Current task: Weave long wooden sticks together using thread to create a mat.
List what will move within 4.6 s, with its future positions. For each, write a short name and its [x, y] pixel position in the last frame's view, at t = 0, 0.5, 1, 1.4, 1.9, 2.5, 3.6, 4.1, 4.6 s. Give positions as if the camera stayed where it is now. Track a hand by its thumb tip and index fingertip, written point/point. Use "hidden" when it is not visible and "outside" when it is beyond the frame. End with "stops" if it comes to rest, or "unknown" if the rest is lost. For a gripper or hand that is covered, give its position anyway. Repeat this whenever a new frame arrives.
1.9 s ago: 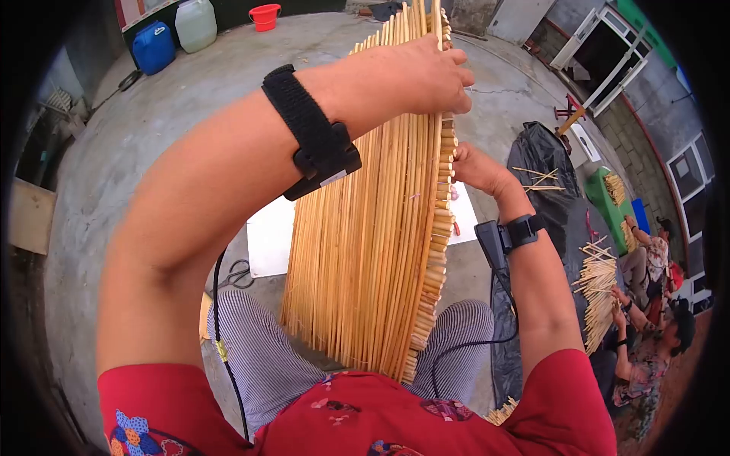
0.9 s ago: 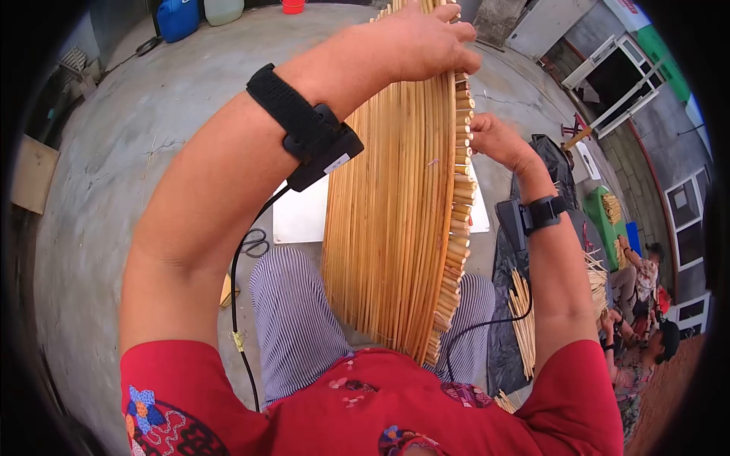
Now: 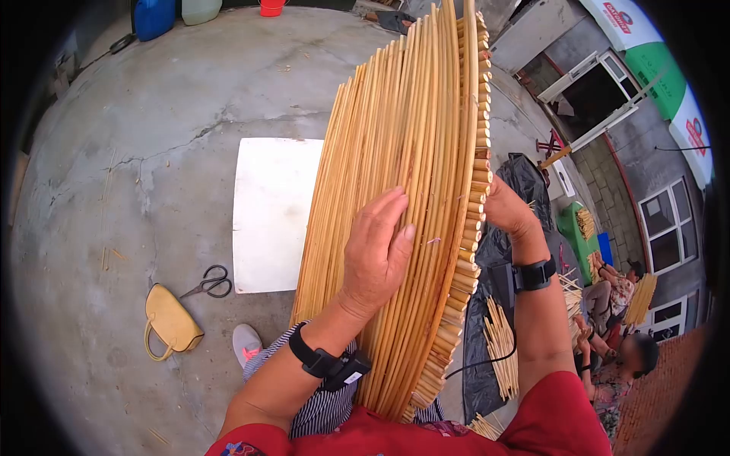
woven wooden stick mat: [399, 205] [398, 193] [399, 190] [396, 193] [399, 197] stops
left hand: [409, 226]/[405, 195] [430, 249]/[413, 193] [431, 246]/[416, 194] [427, 246]/[412, 193] [433, 249]/[417, 202] stops
right hand: [457, 200]/[448, 198] [459, 206]/[450, 183] [464, 226]/[457, 196] [466, 219]/[454, 197] [460, 228]/[453, 201] [460, 226]/[455, 194] [459, 216]/[457, 187] [461, 219]/[463, 188] [460, 215]/[459, 195]

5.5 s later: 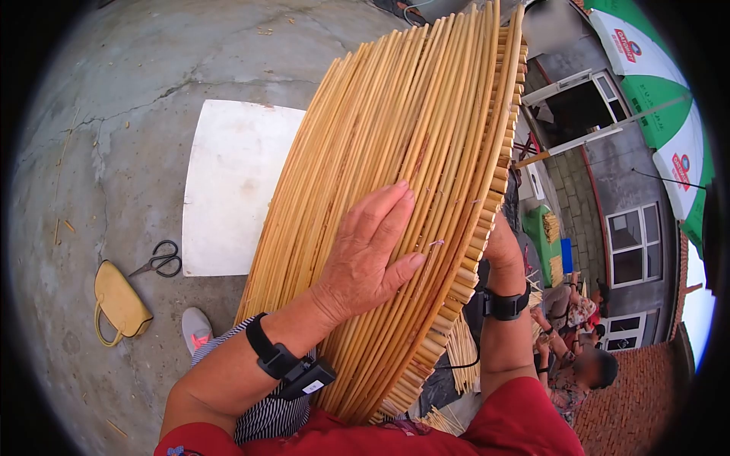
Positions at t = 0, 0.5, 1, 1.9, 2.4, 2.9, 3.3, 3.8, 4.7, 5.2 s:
woven wooden stick mat: [388, 196] [388, 196] [386, 197] [388, 200] [392, 199] [372, 231] [182, 338] [282, 268] [352, 225] [343, 224]
needle with pink thread: hidden hidden hidden hidden hidden [368, 162] [368, 162] [368, 162] [287, 230] [276, 281]
left hand: [419, 257]/[411, 195] [422, 255]/[415, 197] [420, 253]/[412, 197] [420, 254]/[412, 199] [417, 255]/[410, 197] [409, 271]/[390, 203] [324, 410]/[250, 352] [172, 249]/[164, 117] [269, 219]/[299, 156] [265, 206]/[288, 132]
right hand: [448, 232]/[444, 197] [449, 229]/[448, 191] [446, 216]/[449, 183] [446, 221]/[448, 180] [493, 203]/[478, 192] [422, 306]/[432, 246] [477, 308]/[470, 133] [347, 198]/[300, 136] [280, 228]/[277, 241] [280, 316]/[284, 323]

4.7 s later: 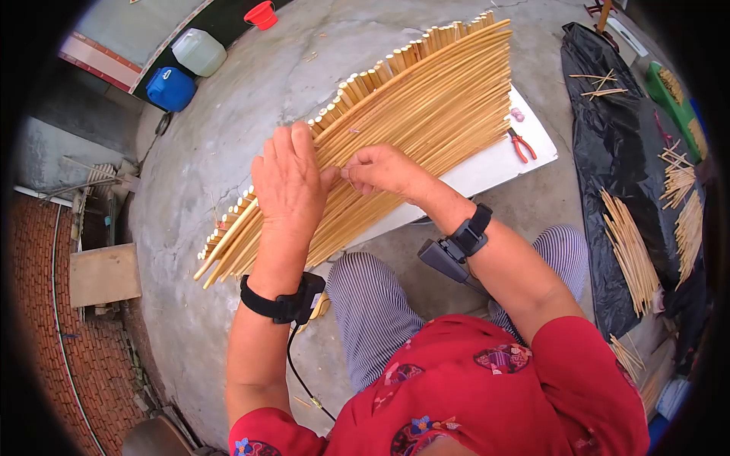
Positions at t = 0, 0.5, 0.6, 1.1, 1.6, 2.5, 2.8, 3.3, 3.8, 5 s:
woven wooden stick mat: [376, 148] [376, 151] [372, 151] [380, 145] [384, 153] [380, 146] [383, 147] [389, 143] [393, 145] [393, 148]
needle with pink thread: [342, 172] [352, 205] [377, 196] [384, 155] [517, 192] [382, 163] [355, 174] [364, 163] [369, 162] [367, 169]
left hand: [326, 171]/[306, 134] [322, 166]/[296, 128] [321, 159]/[299, 124] [327, 165]/[303, 126] [326, 163]/[300, 123] [334, 163]/[311, 120] stops
right hand: [343, 174]/[350, 183] [369, 231]/[381, 239] [402, 233]/[417, 237] [416, 112]/[406, 127] unknown

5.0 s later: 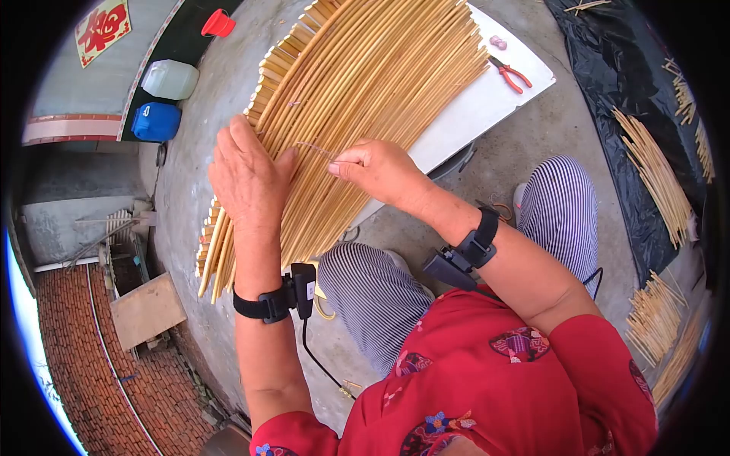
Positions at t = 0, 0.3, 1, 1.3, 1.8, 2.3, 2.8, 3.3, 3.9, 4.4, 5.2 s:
woven wooden stick mat: [342, 120] [339, 121] [338, 120] [337, 121] [336, 121] [335, 122] [334, 122] [335, 122] [340, 122] [384, 187] [390, 199]
right hand: [334, 169]/[342, 169] [323, 169]/[333, 167] [319, 165]/[312, 147] [317, 166]/[308, 149] [317, 166]/[312, 152] [319, 166]/[310, 148] [318, 165]/[308, 150] [318, 167]/[310, 151] [317, 168]/[311, 161] [395, 240]/[379, 223] [455, 260]/[440, 230]

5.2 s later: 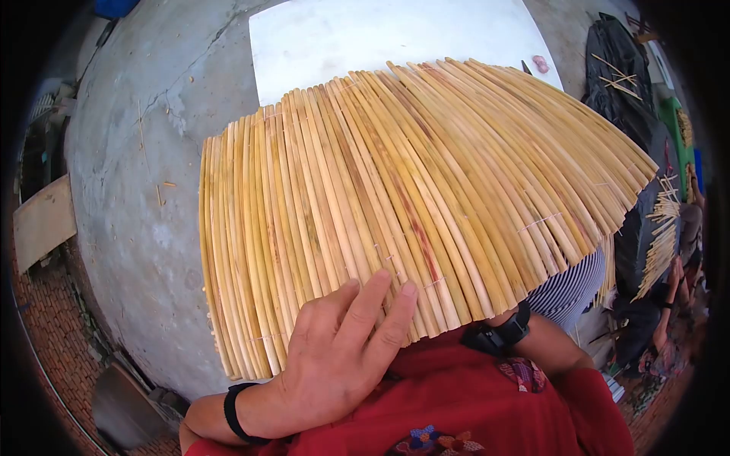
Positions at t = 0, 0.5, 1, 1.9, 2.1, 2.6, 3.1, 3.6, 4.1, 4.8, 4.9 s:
woven wooden stick mat: [394, 194] [391, 199] [455, 195] [428, 199] [427, 201] [428, 201] [430, 198] [428, 202] [437, 217] [439, 219] [440, 226]
left hand: [371, 334]/[403, 289] [360, 330]/[403, 288] [375, 338]/[403, 294] [384, 335]/[410, 297] [380, 337]/[407, 298] [390, 335]/[412, 301] [387, 335]/[409, 299] [390, 335]/[410, 301] [404, 339]/[437, 300] [395, 333]/[431, 305] [393, 338]/[428, 312]
right hand: [432, 291]/[427, 249] [421, 289]/[415, 244] [408, 292]/[402, 259] unknown

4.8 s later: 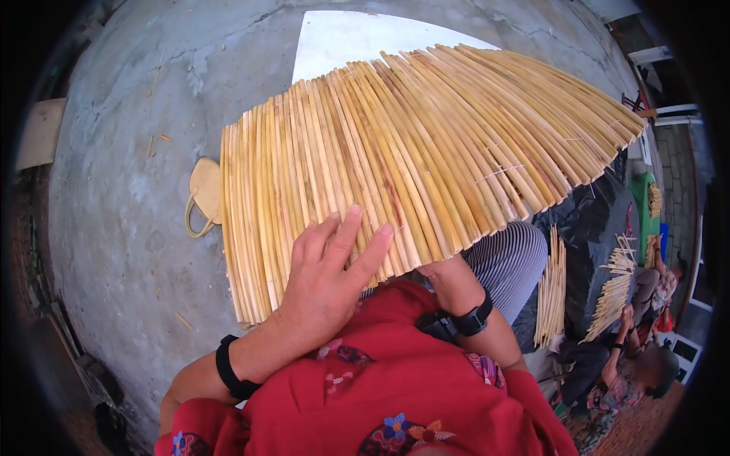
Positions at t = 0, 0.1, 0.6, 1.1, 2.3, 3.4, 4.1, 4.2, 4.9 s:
woven wooden stick mat: [399, 162] [400, 162] [360, 174] [358, 156] [365, 166] stops
needle with pink thread: hidden hidden hidden [366, 210] [435, 180] [401, 145] [378, 147] [379, 145] [381, 156]
left hand: [342, 273]/[383, 230] [339, 276]/[379, 235] [353, 305]/[389, 277] [354, 310]/[365, 261] [355, 246]/[364, 208] [366, 155]/[372, 170] [341, 141]/[355, 156] [344, 146]/[356, 161] [339, 142]/[356, 159]
right hand: [405, 211]/[394, 179] [407, 212]/[392, 182] [419, 325]/[416, 308] [373, 214]/[378, 209] unknown

